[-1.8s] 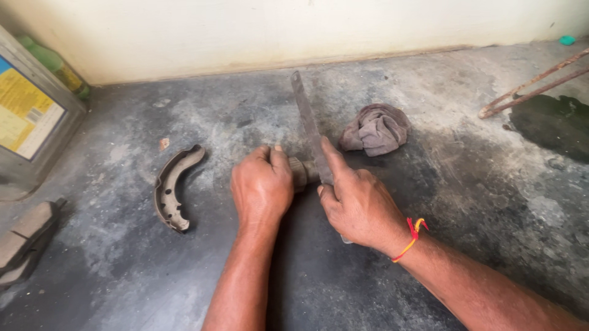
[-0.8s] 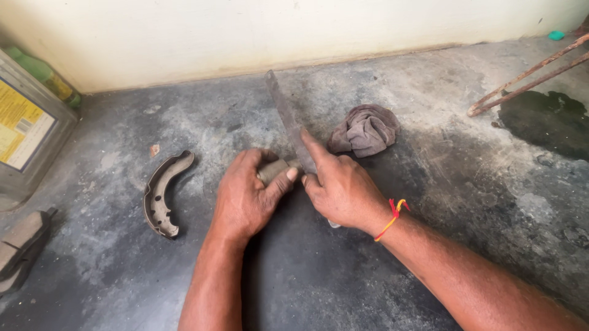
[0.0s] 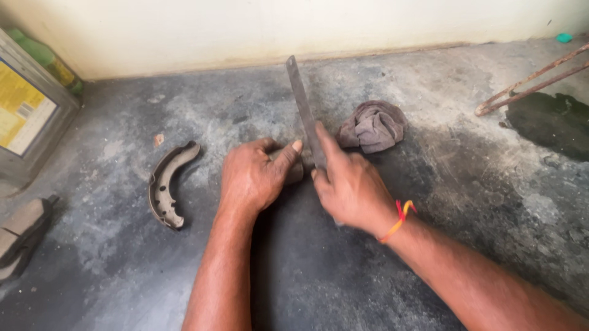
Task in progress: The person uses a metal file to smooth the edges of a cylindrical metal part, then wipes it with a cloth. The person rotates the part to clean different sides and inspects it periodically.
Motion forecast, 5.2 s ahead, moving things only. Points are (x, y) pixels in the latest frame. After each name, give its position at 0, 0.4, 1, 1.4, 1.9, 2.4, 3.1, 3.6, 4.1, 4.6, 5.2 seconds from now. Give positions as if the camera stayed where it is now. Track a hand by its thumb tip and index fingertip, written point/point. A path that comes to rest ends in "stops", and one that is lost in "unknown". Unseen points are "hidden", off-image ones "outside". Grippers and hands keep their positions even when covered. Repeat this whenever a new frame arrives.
cylindrical metal part: (293, 169) (293, 170) (278, 160) (285, 168) (289, 170) (280, 166) (288, 174) (292, 170) (286, 171) (295, 171) (296, 173)
long flat metal file: (308, 121) (305, 122) (306, 136) (304, 138) (305, 130) (303, 126) (304, 132) (304, 125) (306, 129) (309, 128) (305, 126)
left hand: (299, 146)/(278, 153) (298, 145)/(279, 157) (297, 155)/(278, 147) (285, 146)/(273, 151) (278, 140)/(271, 157) (304, 166)/(274, 149) (297, 149)/(273, 155) (295, 146)/(274, 144) (302, 159)/(284, 159) (293, 146)/(274, 159) (295, 146)/(275, 160)
right hand: (315, 172)/(323, 119) (319, 177)/(322, 124) (322, 195)/(323, 137) (321, 198)/(323, 138) (317, 183)/(320, 130) (315, 176)/(317, 124) (318, 187)/(322, 131) (314, 174)/(318, 122) (321, 186)/(323, 131) (318, 182)/(325, 128) (318, 173)/(320, 126)

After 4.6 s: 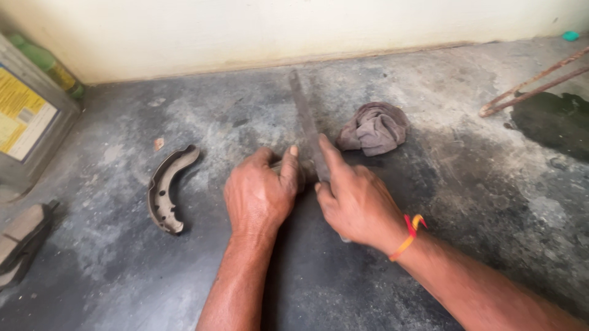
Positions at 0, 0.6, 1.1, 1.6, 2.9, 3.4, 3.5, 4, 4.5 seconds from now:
cylindrical metal part: (296, 175) (297, 177) (286, 169) (290, 176) (295, 175) (294, 176) (296, 174) (280, 169) (291, 177)
long flat metal file: (310, 131) (305, 129) (305, 131) (303, 140) (304, 132) (304, 130) (307, 138) (301, 139) (298, 131)
left hand: (294, 149)/(274, 162) (296, 150)/(276, 163) (307, 168)/(283, 159) (294, 150)/(270, 164) (289, 148)/(275, 167) (284, 144)/(273, 171) (283, 142)/(274, 167) (294, 155)/(271, 159) (277, 146)/(269, 168)
right hand: (319, 185)/(326, 131) (320, 177)/(322, 129) (318, 183)/(320, 128) (322, 200)/(322, 140) (312, 184)/(318, 127) (314, 188)/(321, 129) (324, 200)/(326, 140) (318, 197)/(318, 136) (311, 190)/(316, 133)

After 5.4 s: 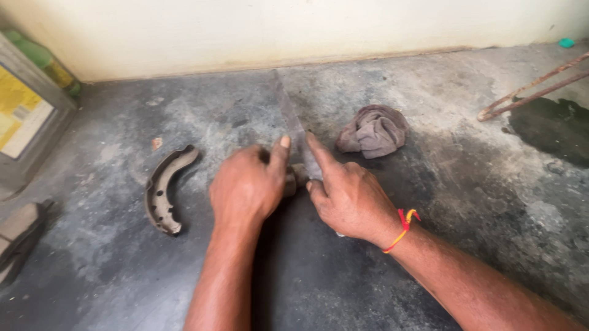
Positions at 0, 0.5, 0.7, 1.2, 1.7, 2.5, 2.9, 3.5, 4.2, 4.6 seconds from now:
cylindrical metal part: (290, 179) (287, 180) (289, 178) (286, 178) (281, 172) (284, 181) (283, 180) (282, 178) (277, 175) (282, 174)
grey-purple cloth rag: (374, 131) (374, 131) (374, 131) (374, 131) (374, 131) (365, 130) (347, 141) (310, 174) (307, 170) (316, 173)
left hand: (285, 142)/(267, 168) (274, 148)/(265, 169) (276, 145)/(267, 168) (272, 144)/(261, 168) (298, 157)/(268, 162) (271, 153)/(265, 171) (272, 150)/(267, 169) (271, 149)/(268, 164) (261, 142)/(268, 156) (264, 141)/(272, 161)
right hand: (313, 187)/(315, 133) (315, 197)/(318, 141) (313, 190)/(318, 132) (310, 185)/(314, 129) (309, 182)/(316, 127) (375, 135)/(376, 119) (357, 135)/(365, 137) (309, 171)/(317, 168) (299, 187)/(304, 151) (303, 171)/(310, 156)

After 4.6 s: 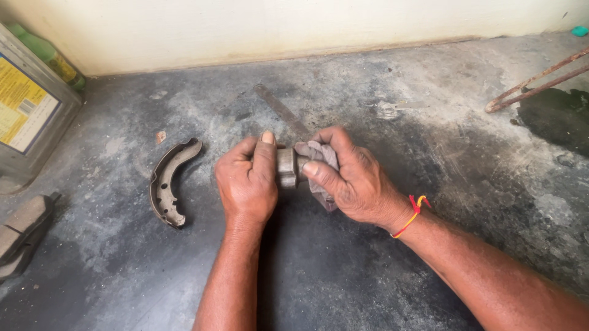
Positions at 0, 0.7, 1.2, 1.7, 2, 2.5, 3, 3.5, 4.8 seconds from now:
cylindrical metal part: (286, 167) (296, 159) (302, 150) (301, 152) (305, 149) (302, 153) (298, 154) (300, 159) (296, 163)
grey-purple cloth rag: (320, 165) (332, 159) (345, 168) (342, 167) (346, 168) (347, 173) (340, 171) (342, 164) (386, 137)
left hand: (268, 134)/(276, 155) (279, 121)/(296, 141) (298, 131)/(290, 126) (289, 129)/(288, 134) (295, 127)/(286, 127) (302, 131)/(289, 130) (287, 126)/(289, 141) (286, 126)/(293, 146) (288, 133)/(278, 137)
right hand: (307, 164)/(314, 150) (320, 165)/(333, 146) (342, 136)/(340, 134) (339, 139)/(341, 134) (347, 138)/(349, 131) (340, 136)/(332, 138) (335, 146)/(340, 137) (330, 154)/(337, 141) (426, 90)/(396, 99)

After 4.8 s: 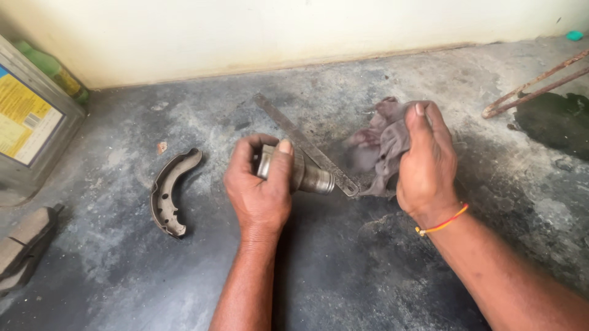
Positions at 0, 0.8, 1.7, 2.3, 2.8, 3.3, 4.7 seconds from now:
cylindrical metal part: (294, 171) (289, 162) (304, 160) (310, 159) (311, 161) (313, 165) (274, 151)
grey-purple cloth rag: (382, 145) (312, 175) (336, 185) (337, 206) (334, 225) (339, 216) (295, 187)
left hand: (285, 142)/(276, 146) (273, 138)/(272, 150) (325, 147)/(304, 148) (346, 169)/(326, 146) (350, 174)/(337, 147) (344, 189)/(339, 153) (242, 133)/(286, 131)
right hand: (420, 98)/(392, 107) (321, 188)/(318, 150) (322, 166)/(330, 144) (325, 190)/(330, 159) (318, 203)/(321, 163) (321, 228)/(307, 189) (291, 203)/(282, 187)

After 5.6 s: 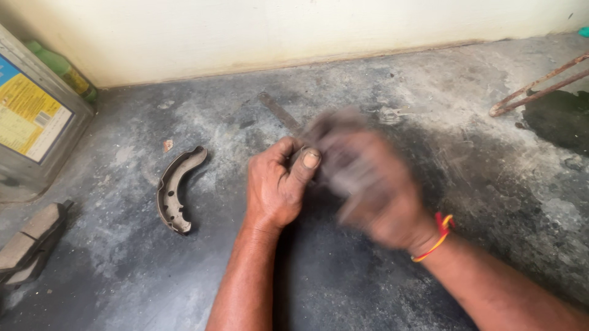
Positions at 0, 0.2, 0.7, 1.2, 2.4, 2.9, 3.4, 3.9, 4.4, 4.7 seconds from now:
cylindrical metal part: (302, 160) (299, 160) (307, 177) (286, 165) (259, 164) (261, 162) (268, 161) (278, 159) (294, 159) (293, 162)
grey-purple cloth rag: (345, 165) (320, 191) (330, 191) (324, 179) (317, 177) (343, 174) (317, 144) (340, 163) (355, 163) (354, 165)
left hand: (315, 155)/(310, 162) (302, 150)/(300, 163) (329, 173)/(308, 171) (260, 134)/(285, 140) (231, 132)/(252, 137) (231, 131)/(253, 136) (232, 127)/(270, 135) (254, 130)/(281, 140) (280, 127)/(294, 142) (277, 128)/(291, 137)
right hand: (365, 192)/(332, 140) (325, 247)/(308, 172) (314, 254)/(297, 216) (315, 225)/(289, 174) (333, 197)/(337, 200) (372, 132)/(389, 106) (324, 160)/(326, 152) (298, 272)/(298, 207) (294, 265)/(304, 220) (290, 257)/(306, 214)

